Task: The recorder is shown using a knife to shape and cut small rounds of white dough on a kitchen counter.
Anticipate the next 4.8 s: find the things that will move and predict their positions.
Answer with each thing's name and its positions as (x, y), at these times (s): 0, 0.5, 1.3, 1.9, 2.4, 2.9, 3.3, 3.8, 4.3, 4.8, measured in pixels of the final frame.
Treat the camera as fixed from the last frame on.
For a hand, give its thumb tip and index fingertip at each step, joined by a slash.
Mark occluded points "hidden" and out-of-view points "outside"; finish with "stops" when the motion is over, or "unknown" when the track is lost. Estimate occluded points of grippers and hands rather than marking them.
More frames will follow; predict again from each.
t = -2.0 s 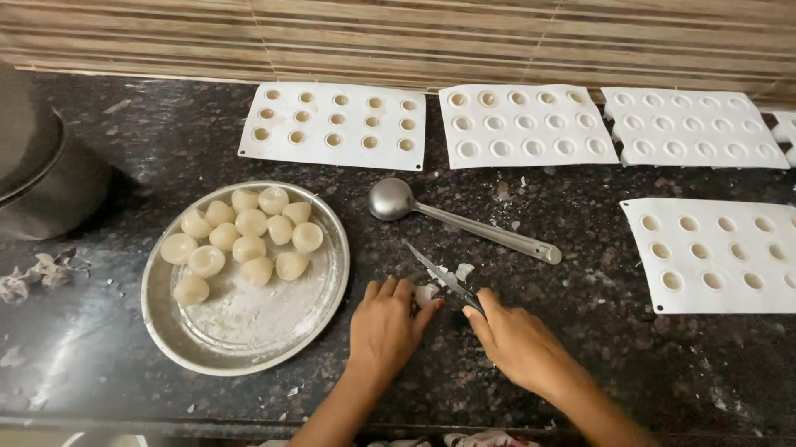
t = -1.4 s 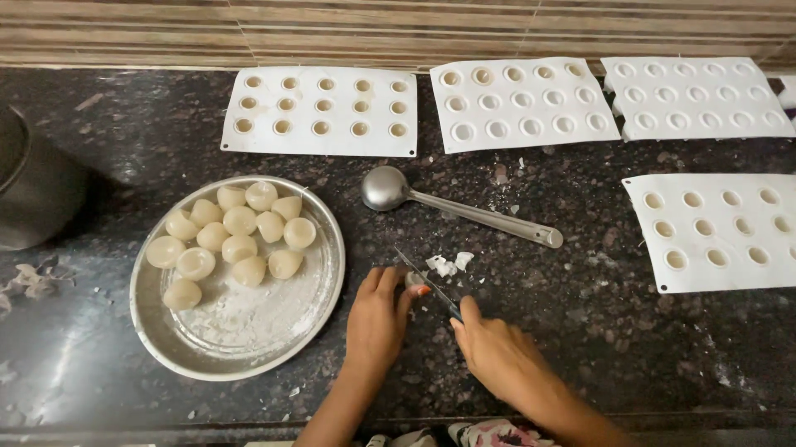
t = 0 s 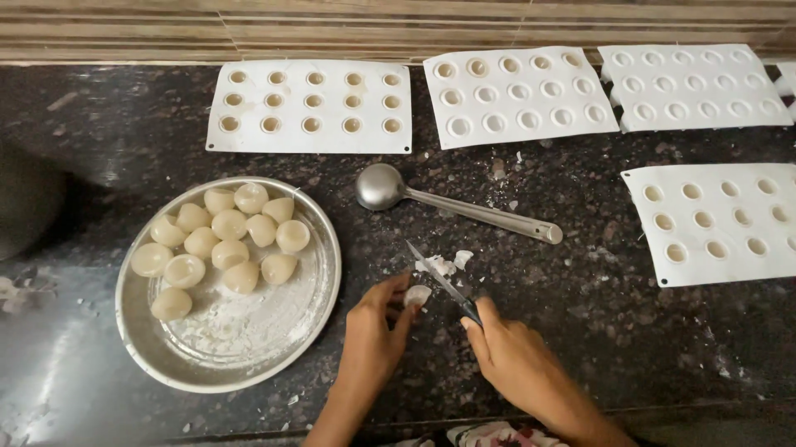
blue-handled knife: (463, 302) (475, 323) (479, 331) (476, 314) (469, 304) (479, 296) (482, 316) (470, 336) (484, 340) (476, 337)
white chunk and its chopped bits: (417, 296) (422, 303) (432, 303) (432, 303) (432, 303) (432, 303) (419, 295) (419, 301) (428, 302) (429, 299)
left hand: (416, 304)/(408, 275) (421, 327)/(414, 300) (460, 252)/(451, 251) (466, 247)/(446, 232) (453, 246)/(438, 234) (428, 263)/(417, 249) (428, 315)/(412, 289) (416, 303)/(409, 269) (425, 318)/(416, 290) (426, 307)/(419, 290)
right hand: (466, 324)/(480, 319) (473, 335)/(488, 328) (480, 342)/(493, 330) (472, 332)/(483, 315) (469, 327)/(483, 315) (482, 320)/(494, 322) (479, 328)/(488, 314) (470, 342)/(488, 331) (482, 351)/(501, 345) (475, 345)/(490, 337)

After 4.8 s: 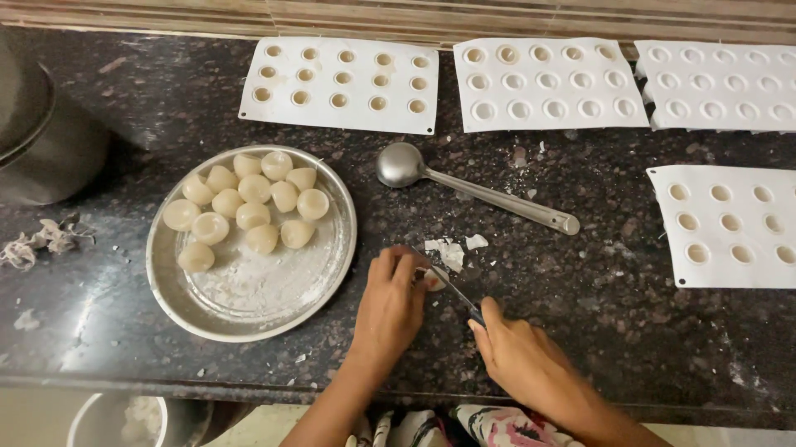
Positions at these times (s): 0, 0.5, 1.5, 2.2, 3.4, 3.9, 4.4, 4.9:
blue-handled knife: (474, 312) (472, 307) (466, 304) (540, 261) (513, 278) stops
white chunk and its chopped bits: (434, 279) (432, 276) (432, 276) (432, 276) (415, 273) (421, 258) (427, 243) (397, 267)
left hand: (429, 281)/(424, 264) (424, 227)/(433, 187) (423, 226)/(435, 193) (416, 312)/(371, 259) (378, 276)/(364, 242) (357, 275)/(369, 256) (366, 257)/(388, 239) (369, 245)/(385, 232)
right hand: (474, 324)/(490, 320) (472, 321)/(487, 313) (469, 319)/(486, 311) (542, 280)/(552, 251) (393, 294)/(409, 232) (397, 280)/(406, 266) (404, 231)/(408, 240) (364, 278)/(374, 265)

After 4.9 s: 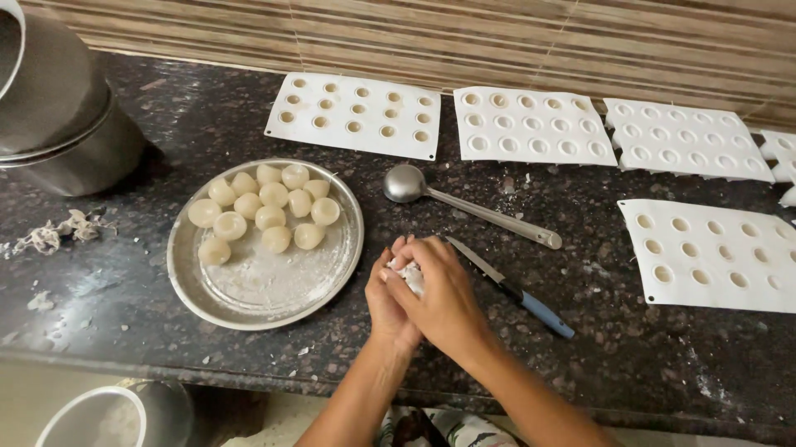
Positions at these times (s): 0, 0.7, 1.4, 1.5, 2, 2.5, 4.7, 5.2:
white chunk and its chopped bits: (409, 276) (365, 323) (361, 331) (360, 333) (267, 377) (154, 441) hidden hidden
left hand: (386, 252)/(402, 241) (341, 299)/(355, 286) (335, 308)/(351, 292) (332, 312)/(349, 295) (209, 377)/(223, 352) outside/(115, 431) (221, 435)/(241, 424) (331, 243)/(309, 214)
right hand: (389, 272)/(398, 261) (411, 307)/(439, 267) (450, 299)/(444, 290) (444, 291)/(439, 287) (222, 402)/(209, 385) outside outside (516, 285)/(530, 269)

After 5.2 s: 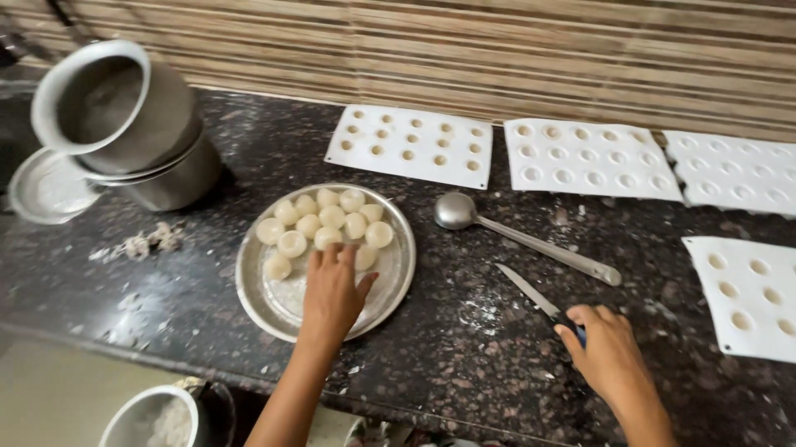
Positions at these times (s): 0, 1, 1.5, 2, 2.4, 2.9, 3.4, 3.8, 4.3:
blue-handled knife: (560, 319) (459, 270) (492, 233) (449, 167) (409, 126) (435, 128) (477, 177) (483, 206) (495, 224)
round steel plate: (326, 262) (351, 278) (380, 276) (366, 245) (345, 214) (367, 216) (393, 246) (394, 259) (403, 268)
cream dome-shaped piece: (379, 235) (400, 246) (410, 231) (358, 215) (336, 193) (331, 180) (310, 174) (291, 168) (265, 161)
cream dome-shaped piece: (366, 257) (354, 268) (369, 265) hidden hidden hidden hidden hidden hidden
left hand: (373, 275)/(354, 246) (306, 297)/(288, 266) (341, 245)/(333, 207) (325, 194)/(338, 171) (308, 174)/(327, 155) (311, 183)/(327, 175) (369, 228)/(343, 178) (363, 235)/(370, 212) (295, 241)/(295, 205)
right hand: (559, 326)/(574, 310) (438, 279)/(450, 262) (463, 252)/(467, 232) (421, 193)/(427, 174) (386, 154)/(394, 133) (414, 155)/(417, 136) (457, 199)/(455, 182) (461, 222)/(462, 206) (473, 239)/(474, 222)

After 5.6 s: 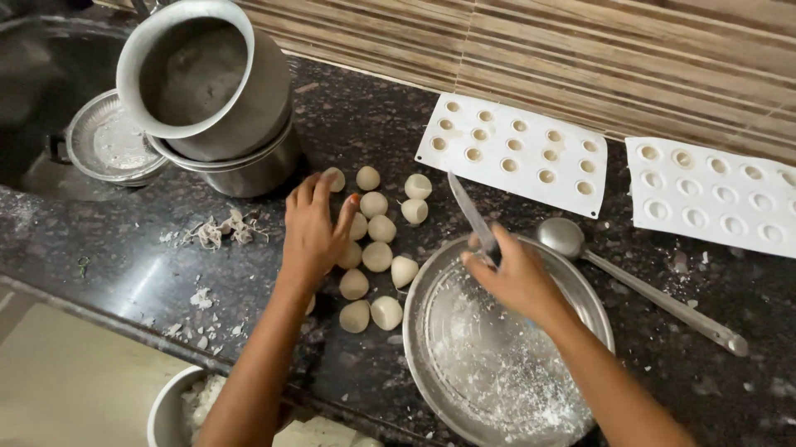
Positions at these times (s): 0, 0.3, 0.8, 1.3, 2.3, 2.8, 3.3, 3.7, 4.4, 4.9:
blue-handled knife: (489, 246) (417, 198) (527, 212) (551, 362) (534, 355) (535, 349) (534, 348) (532, 351) (531, 341) (533, 337)
cream dome-shaped piece: (367, 179) (366, 186) (422, 252) (502, 332) stops
left hand: (356, 203)/(338, 174) (370, 194)/(372, 177) (430, 267)/(428, 237) (519, 350)/(499, 323) (566, 288)/(548, 275) (541, 280)/(530, 280) (541, 277)/(527, 284) (536, 281)/(525, 284) (527, 250)/(520, 263) (484, 304)/(484, 282)
right hand: (469, 257)/(471, 249) (403, 204)/(406, 185) (493, 214)/(491, 215) (549, 372)/(551, 349) (533, 375)/(541, 355) (538, 370)/(543, 351) (536, 367)/(544, 352) (537, 367)/(539, 344) (555, 354)/(546, 341) (557, 344)/(541, 329)

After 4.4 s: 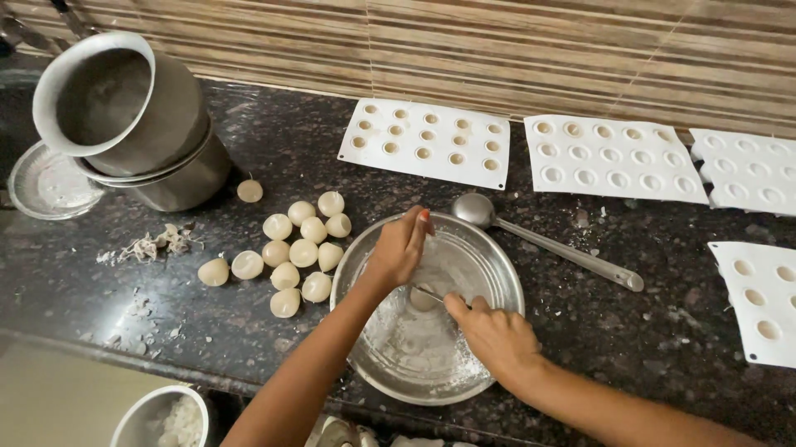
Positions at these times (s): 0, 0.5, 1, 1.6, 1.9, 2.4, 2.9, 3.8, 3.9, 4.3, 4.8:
blue-handled knife: (450, 302) (452, 298) (457, 286) (450, 285) (445, 289) (443, 294) (442, 287) (442, 285) (442, 284) (443, 289) (454, 298)
cream dome-shaped piece: (423, 298) (423, 298) (413, 283) (416, 284) (419, 283) (419, 284) (419, 284) (419, 284) (419, 284) (411, 282) (418, 288)
left hand: (426, 217)/(428, 231) (406, 276)/(407, 256) (419, 291)/(409, 262) (399, 292)/(410, 269) (402, 290)/(409, 269) (417, 223)/(418, 215) (424, 244)/(438, 232) (427, 239)/(436, 230) (428, 236)/(437, 225) (422, 277)/(400, 258) (417, 292)/(412, 270)
right hand: (473, 310)/(463, 299) (474, 301)/(459, 290) (448, 295)/(454, 286) (444, 298)/(455, 291) (440, 302)/(450, 292) (444, 305)/(447, 287) (444, 303)/(446, 287) (463, 304)/(456, 290) (463, 300)/(457, 285) (443, 303)/(449, 287) (451, 308)/(461, 303)

